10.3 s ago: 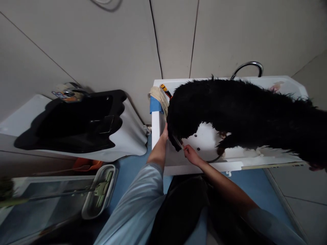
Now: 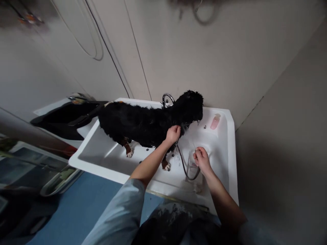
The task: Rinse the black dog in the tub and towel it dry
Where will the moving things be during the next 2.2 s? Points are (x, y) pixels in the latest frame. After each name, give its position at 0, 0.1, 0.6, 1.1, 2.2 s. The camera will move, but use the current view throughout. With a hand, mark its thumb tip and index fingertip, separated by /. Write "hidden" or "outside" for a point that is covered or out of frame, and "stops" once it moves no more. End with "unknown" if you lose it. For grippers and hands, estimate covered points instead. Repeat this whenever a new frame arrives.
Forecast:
handheld shower sprayer with hose: (197, 155) (198, 153) (200, 144) (182, 138) (179, 115)
left hand: (179, 126)/(180, 126) (182, 123)/(184, 117) (185, 128)/(188, 124) (185, 145)/(184, 154) (156, 125)/(153, 118)
right hand: (195, 150)/(196, 150) (195, 148)/(197, 149) (197, 137)/(198, 139) (182, 132)/(180, 126) (178, 111)/(177, 112)

